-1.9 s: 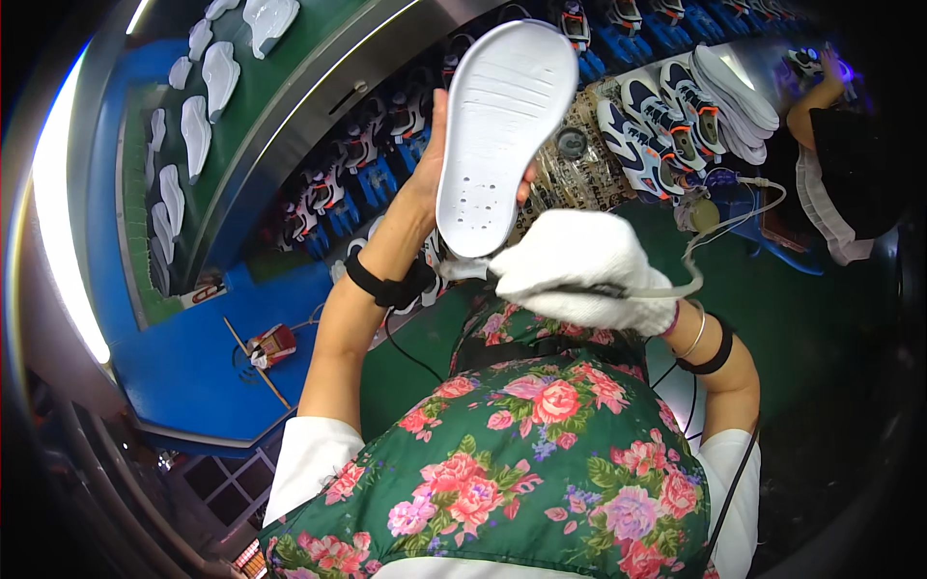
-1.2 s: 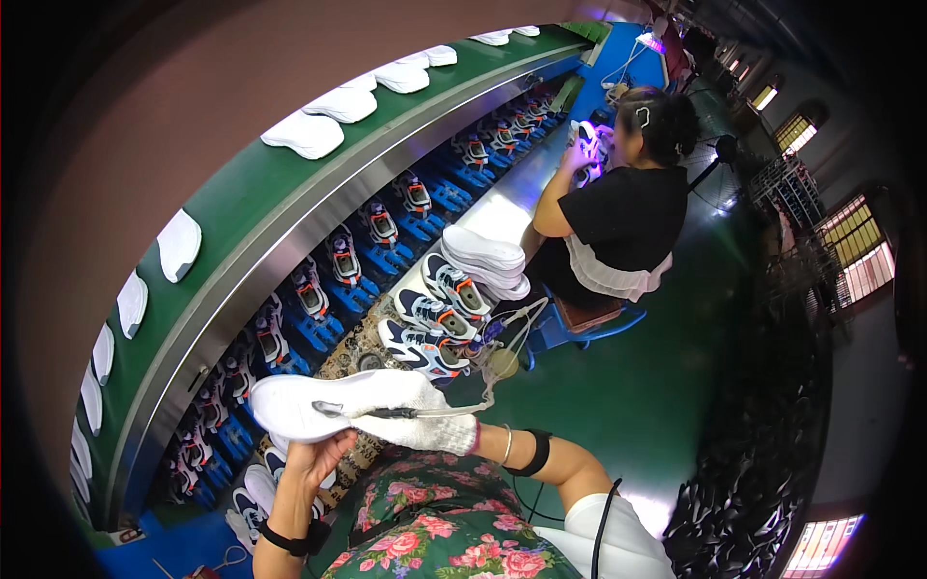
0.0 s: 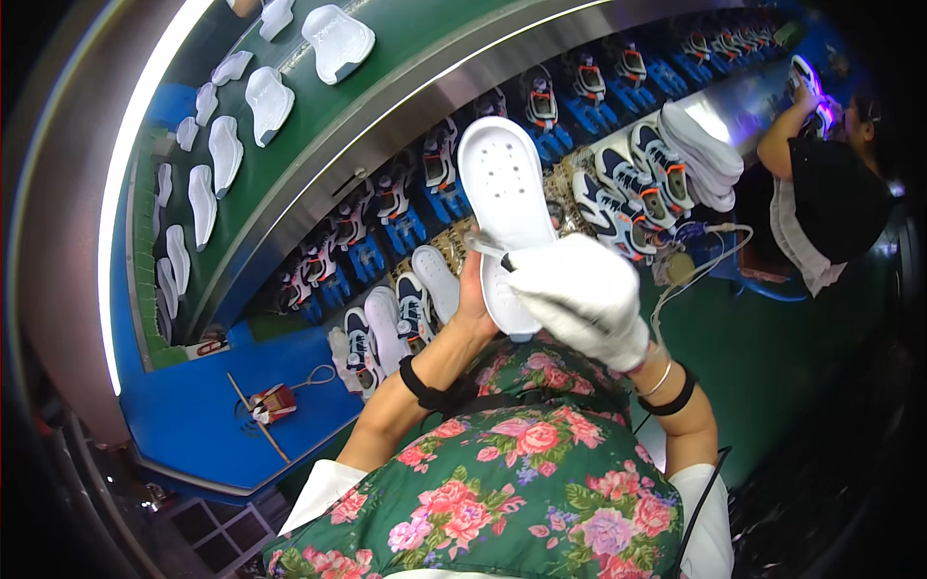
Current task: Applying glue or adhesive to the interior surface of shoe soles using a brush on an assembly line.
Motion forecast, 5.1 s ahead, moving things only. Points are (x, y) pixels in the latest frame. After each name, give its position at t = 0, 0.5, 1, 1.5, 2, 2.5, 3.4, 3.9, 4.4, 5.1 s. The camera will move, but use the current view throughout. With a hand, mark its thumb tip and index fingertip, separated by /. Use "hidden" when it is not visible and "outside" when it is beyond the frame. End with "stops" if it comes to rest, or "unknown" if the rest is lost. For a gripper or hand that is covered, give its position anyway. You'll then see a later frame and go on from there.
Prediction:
glue brush with black handle: (536, 282) (533, 303) (550, 278) (514, 323) (561, 302) (595, 265) (621, 254) (622, 241) (603, 240) (603, 239)
white shoe sole: (511, 224) (489, 192) (499, 188) (513, 194) (517, 204) (515, 208) hidden hidden hidden hidden
left hand: (471, 225)/(537, 213) (439, 198)/(521, 177) (431, 188)/(522, 172) (446, 186)/(537, 182) (462, 193)/(536, 190) (454, 205)/(527, 190) outside outside outside outside
right hand: (543, 284)/(532, 268) (534, 300)/(521, 286) (539, 300)/(531, 291) (540, 351)/(522, 340) (553, 304)/(545, 289) (597, 268)/(591, 248) (625, 258)/(622, 246) (627, 242)/(620, 233) (597, 240)/(591, 234) (591, 239)/(585, 233)

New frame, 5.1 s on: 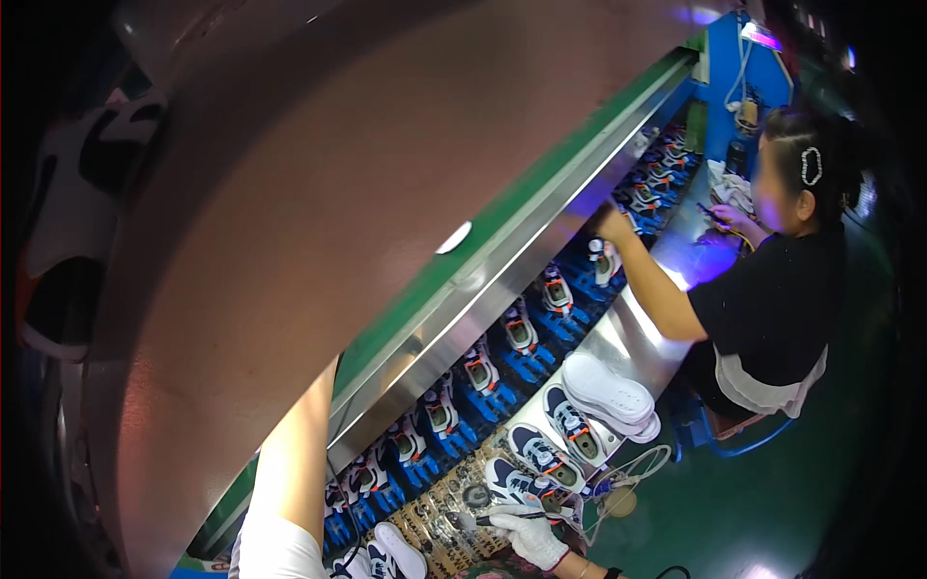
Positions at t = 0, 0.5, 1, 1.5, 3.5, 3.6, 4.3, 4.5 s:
glue brush with black handle: (507, 518) (479, 532) (486, 523) (473, 547) (439, 551) (424, 555) outside outside
stack of white shoe soles: hidden hidden (325, 569) (410, 567) hidden hidden outside outside
left hand: (341, 189)/(334, 198) (313, 280)/(335, 274) (311, 574)/(337, 568) (404, 533)/(414, 522) (389, 577)/(411, 549) outside/(419, 554) (355, 569)/(407, 545) (354, 568)/(408, 542)
right hand: (494, 523)/(489, 517) (477, 533)/(472, 525) (503, 522)/(499, 512) (481, 545)/(478, 537) (450, 553)/(441, 542) (437, 558)/(426, 548) outside outside

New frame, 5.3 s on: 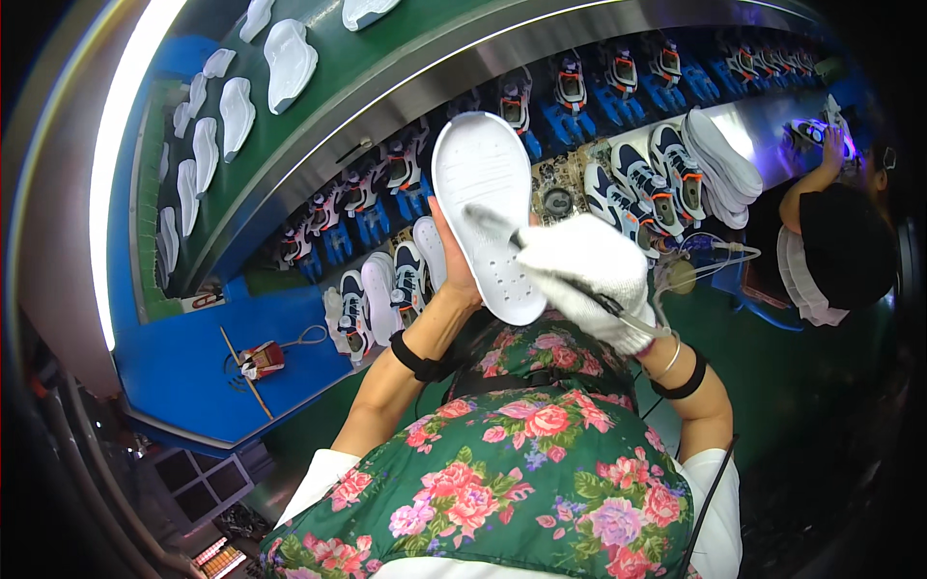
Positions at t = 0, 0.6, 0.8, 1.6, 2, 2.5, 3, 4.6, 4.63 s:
glue brush with black handle: (543, 256) (533, 273) (515, 310) (594, 121) (570, 163) (529, 238) (549, 205) (548, 283) (552, 275)
white shoe sole: (488, 217) (470, 190) (489, 185) (413, 5) (500, 172) (524, 219) (484, 186) (526, 146) (523, 150)
left hand: (415, 203)/(508, 186) (403, 166)/(504, 157) (418, 150)/(520, 160) (364, 16)/outside (428, 186)/(510, 153) (473, 225)/(533, 211) (441, 184)/(515, 161) (465, 136)/(538, 142) (468, 138)/(538, 145)
right hand: (540, 274)/(532, 255) (531, 298)/(521, 282) (523, 327)/(505, 310) (630, 124)/(613, 101) (579, 175)/(571, 141) (535, 243)/(508, 222) (544, 222)/(541, 197) (549, 283)/(543, 265) (556, 273)/(549, 254)

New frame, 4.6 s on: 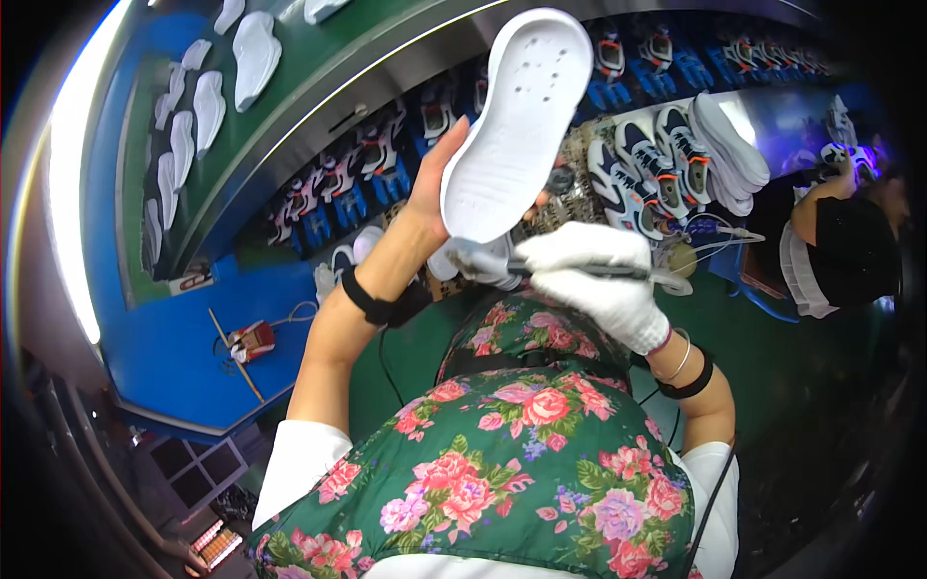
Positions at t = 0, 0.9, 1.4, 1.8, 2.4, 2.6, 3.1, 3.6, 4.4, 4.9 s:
glue brush with black handle: (543, 268) (639, 213) (640, 234) (651, 220) (565, 189) (537, 195) (527, 185) (490, 271) (500, 306) (532, 313)
white shoe sole: (517, 127) outside stops
white shoe sole: hidden hidden hidden hidden (504, 216) (493, 221) (503, 223) (481, 218) (451, 183) (490, 195)
left hand: (455, 116)/(533, 123) outside outside outside (462, 210)/(533, 202) (426, 198)/(530, 200) (428, 200)/(526, 185) (404, 195)/(496, 165) (380, 169)/(486, 164) (424, 144)/(524, 174)
right hand: (547, 265)/(541, 245) (645, 220)/(641, 204) (652, 240)/(651, 226) (663, 227)/(664, 214) (576, 201)/(568, 171) (534, 207)/(531, 177) (523, 232)/(513, 198) (510, 278)/(495, 265) (506, 315)/(490, 304) (508, 327)/(494, 319)

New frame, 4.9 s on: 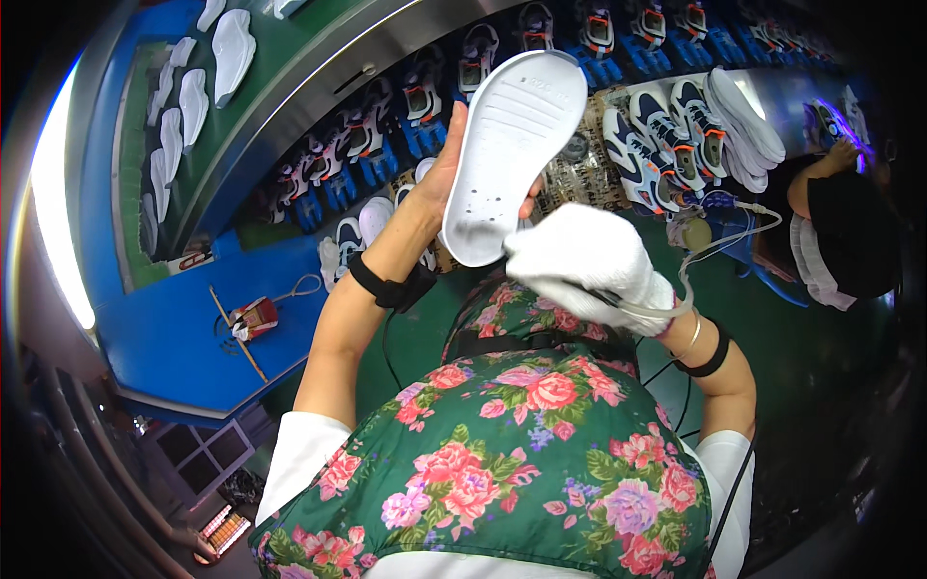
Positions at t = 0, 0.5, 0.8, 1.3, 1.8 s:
glue brush with black handle: (558, 275) (583, 194) (570, 208) (585, 183) (577, 194)
white shoe sole: (507, 156) (503, 172) (507, 165) (547, 178) (509, 142)
left hand: (437, 104)/(543, 136) (497, 167)/(529, 158) (444, 156)/(511, 152) (501, 171)/(559, 173) (467, 139)/(547, 129)
right hand: (532, 291)/(519, 281) (562, 197)/(555, 180) (566, 223)/(563, 199) (580, 197)/(568, 160) (566, 222)/(560, 196)

